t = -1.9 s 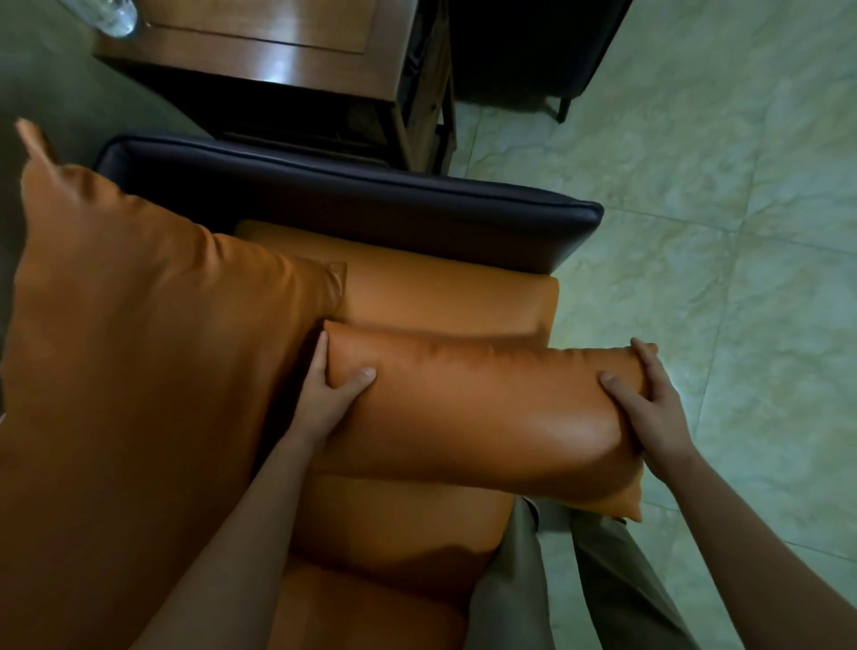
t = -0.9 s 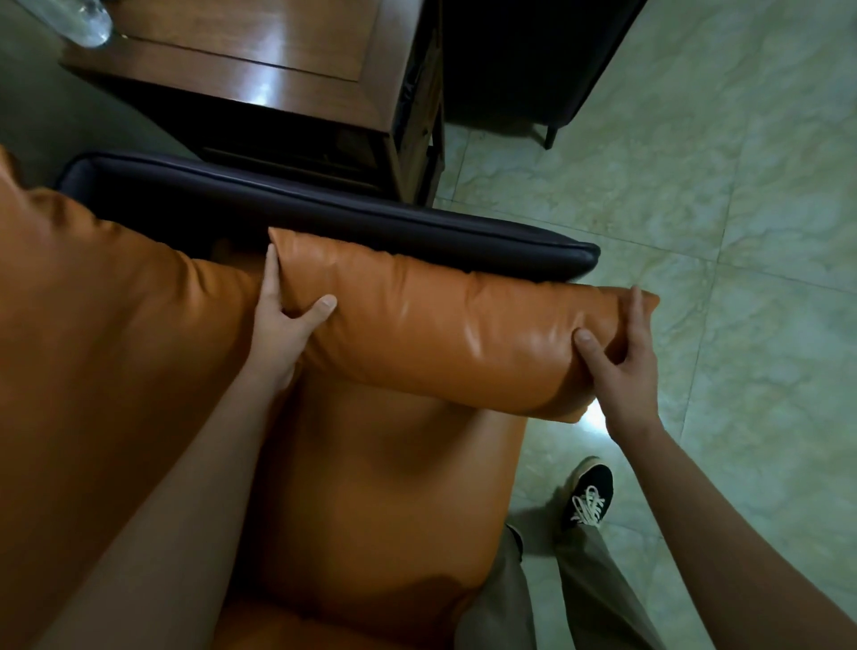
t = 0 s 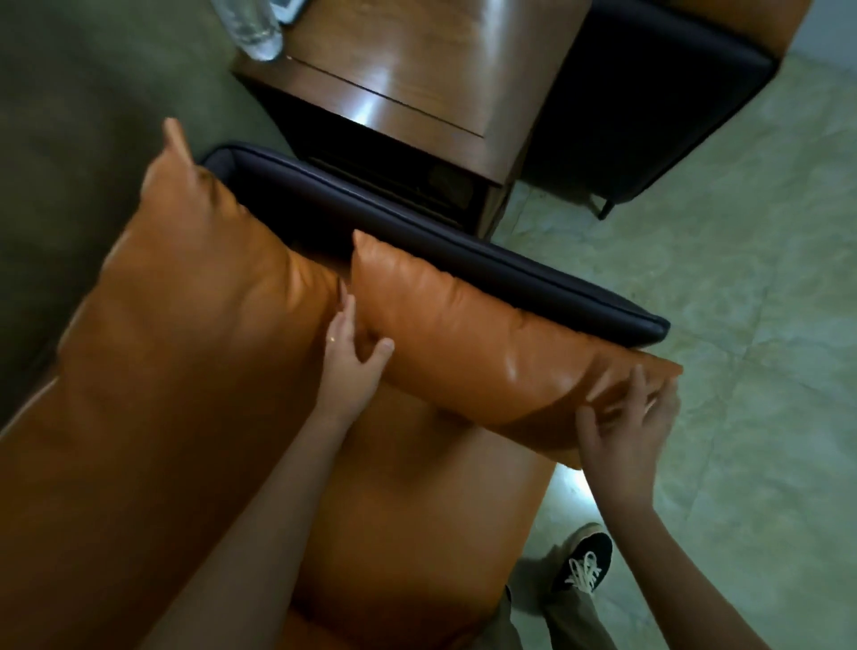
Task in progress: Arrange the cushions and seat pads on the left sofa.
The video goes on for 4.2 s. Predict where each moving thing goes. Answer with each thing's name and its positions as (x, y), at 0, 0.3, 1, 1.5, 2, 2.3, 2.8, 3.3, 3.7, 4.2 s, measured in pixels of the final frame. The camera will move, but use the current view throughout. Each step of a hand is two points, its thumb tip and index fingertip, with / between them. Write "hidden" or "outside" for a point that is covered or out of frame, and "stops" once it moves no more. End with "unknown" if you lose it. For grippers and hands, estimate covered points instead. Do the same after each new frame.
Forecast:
small orange leather cushion: (489, 359) (445, 347) stops
large orange back cushion: (154, 402) (154, 402) (137, 456) (166, 425) (162, 415) (170, 403) (176, 408) (184, 409) (196, 406) (152, 419)
left hand: (389, 341)/(349, 296) (255, 464)/(211, 415) outside outside (10, 553)/outside (107, 421)/(73, 404) (17, 465)/outside outside outside (91, 522)/(22, 530)
right hand: (583, 407)/(639, 367) (402, 435)/(406, 366) (180, 237)/(157, 179) (225, 191)/(150, 140) (170, 246)/(168, 196) (120, 393)/(88, 365) (132, 297)/(122, 265) (176, 231)/(175, 203) (194, 206)/(208, 165) (192, 368)/(167, 320)

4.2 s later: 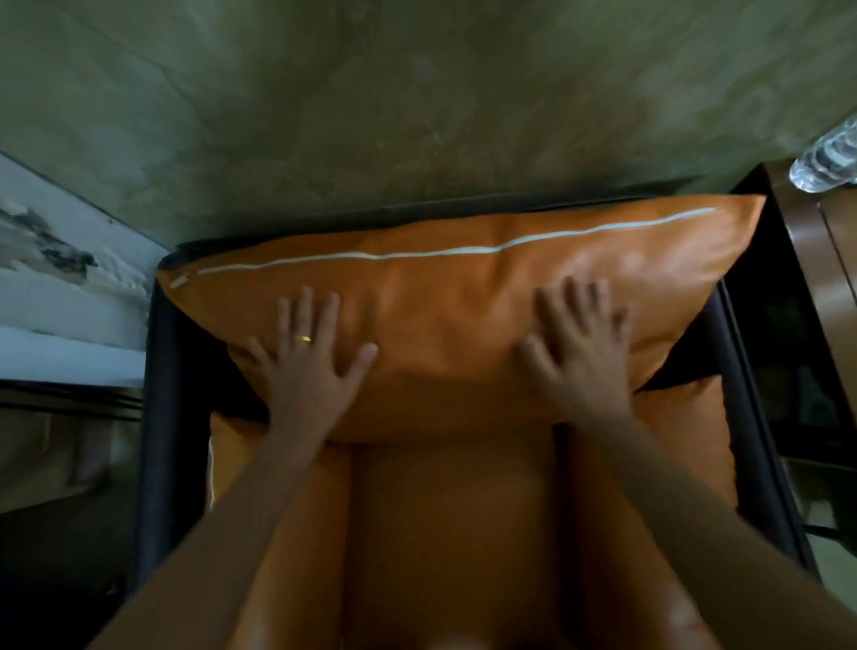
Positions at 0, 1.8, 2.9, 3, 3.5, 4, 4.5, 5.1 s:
large orange back cushion: (449, 322) (436, 322) (264, 507) stops
small orange cushion with white zipper: (295, 550) (295, 550) (259, 591) (265, 587) (274, 550) (276, 523) (293, 513) (293, 502)
left hand: (370, 347)/(332, 300) (394, 334)/(365, 292) outside outside outside outside/(195, 639) outside outside
right hand: (529, 340)/(547, 289) (497, 309)/(506, 261) (233, 624)/(190, 592) (238, 641)/(194, 611) (254, 592)/(211, 545) (234, 631)/(196, 619) (236, 459)/(214, 421) (264, 511)/(266, 450)

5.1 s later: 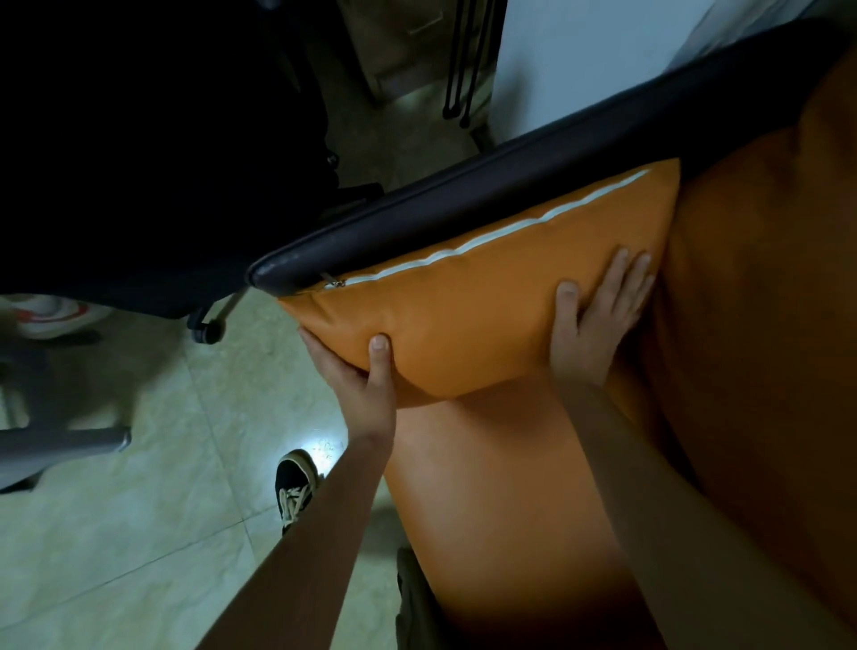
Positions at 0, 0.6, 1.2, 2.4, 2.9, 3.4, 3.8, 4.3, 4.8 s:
small orange cushion with white zipper: (489, 295) (491, 285) (512, 301) stops
left hand: (378, 333)/(302, 323) (368, 358)/(291, 326) (434, 397)/(358, 340) outside outside outside outside outside outside
right hand: (564, 284)/(621, 254) (500, 327)/(548, 275) (493, 389)/(549, 331) outside outside outside outside outside outside

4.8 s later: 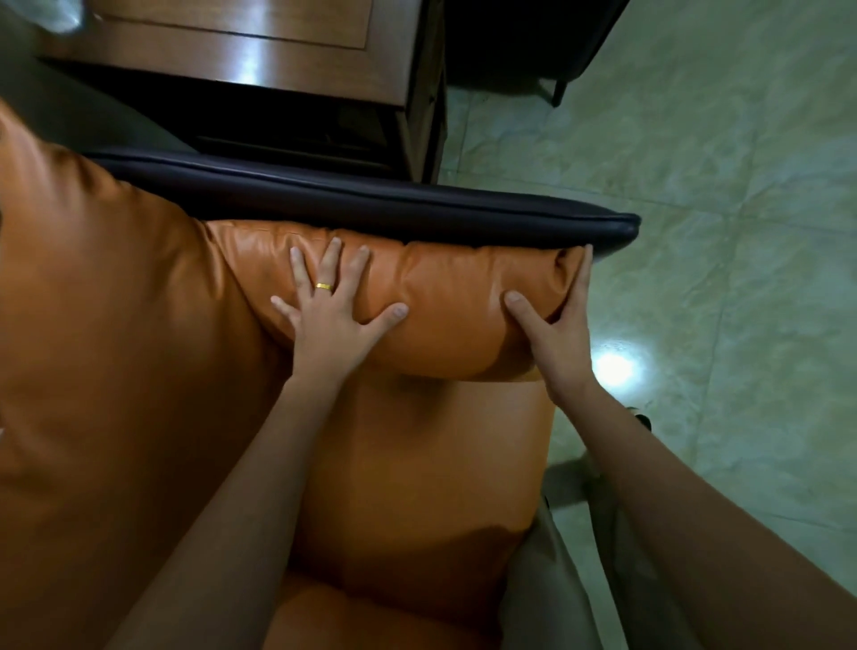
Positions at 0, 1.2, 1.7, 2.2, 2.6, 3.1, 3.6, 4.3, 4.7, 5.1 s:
small orange leather cushion: (408, 302) (425, 284) stops
orange leather seat pad: (415, 476) (415, 476) (415, 476) (415, 476) (415, 476) (445, 486) (455, 493) stops
left hand: (403, 301)/(364, 247) (504, 473)/(455, 455) (565, 554)/(522, 545) (500, 549)/(461, 552) (499, 547)/(463, 551) (502, 554)/(468, 557) (505, 585)/(475, 597) (490, 566)/(469, 570) (511, 524)/(484, 531) (504, 520)/(479, 519)
right hand: (510, 291)/(596, 243) (539, 425)/(538, 350) (586, 504)/(549, 460) (529, 467)/(497, 448) (523, 472)/(495, 450) (523, 469)/(494, 454) (525, 436)/(511, 406) (520, 430)/(505, 411) (516, 495)/(496, 488) (514, 498)/(489, 492)

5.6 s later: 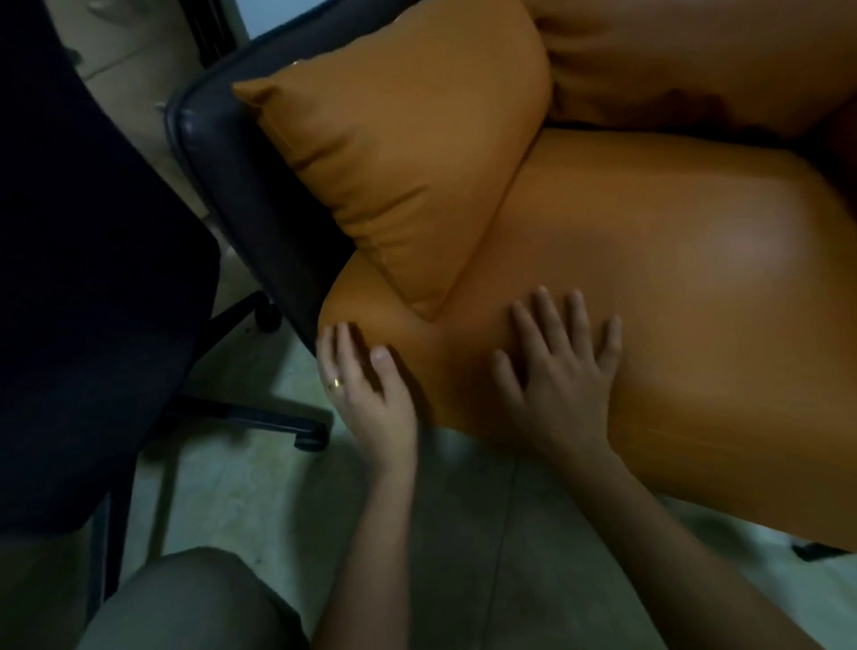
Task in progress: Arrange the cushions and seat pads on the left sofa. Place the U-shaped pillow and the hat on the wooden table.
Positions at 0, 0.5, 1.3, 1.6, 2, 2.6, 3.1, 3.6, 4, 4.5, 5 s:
orange leather seat pad: (643, 295) (683, 285) (673, 276) (649, 282) (615, 293) (642, 258) stops
left hand: (376, 344)/(347, 320) (524, 388)/(499, 360) (828, 440)/(828, 359) (841, 443)/(840, 357) outside/(846, 356) outside unknown
right hand: (501, 351)/(524, 306) (684, 429)/(707, 382) outside outside outside outside unknown

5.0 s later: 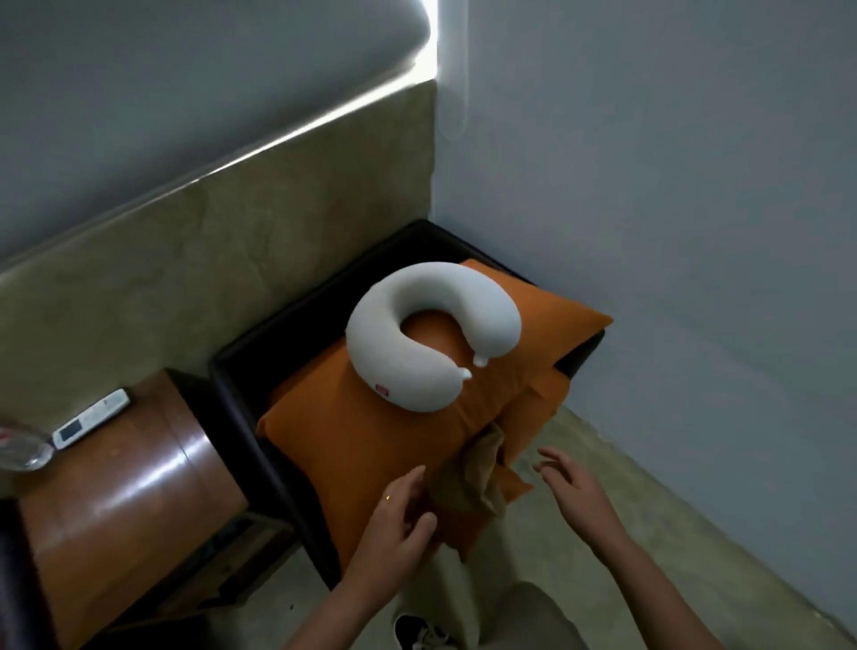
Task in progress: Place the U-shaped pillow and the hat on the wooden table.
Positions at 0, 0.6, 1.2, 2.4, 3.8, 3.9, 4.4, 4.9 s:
light grey U-shaped neck pillow: (431, 332) (437, 326) (414, 353) (38, 570) (91, 500) stops
left hand: (433, 509)/(426, 465) (413, 339)/(340, 337) (391, 371)/(322, 356) outside (27, 533)/outside (19, 532)/outside (48, 588)/(33, 571) (277, 639)/(285, 620)
right hand: (544, 467)/(536, 449) (472, 283)/(481, 245) (441, 316)/(435, 279) (84, 509)/(79, 457) (120, 466)/(138, 431) (127, 470)/(156, 436) (232, 561)/(256, 521) outside/(422, 627)

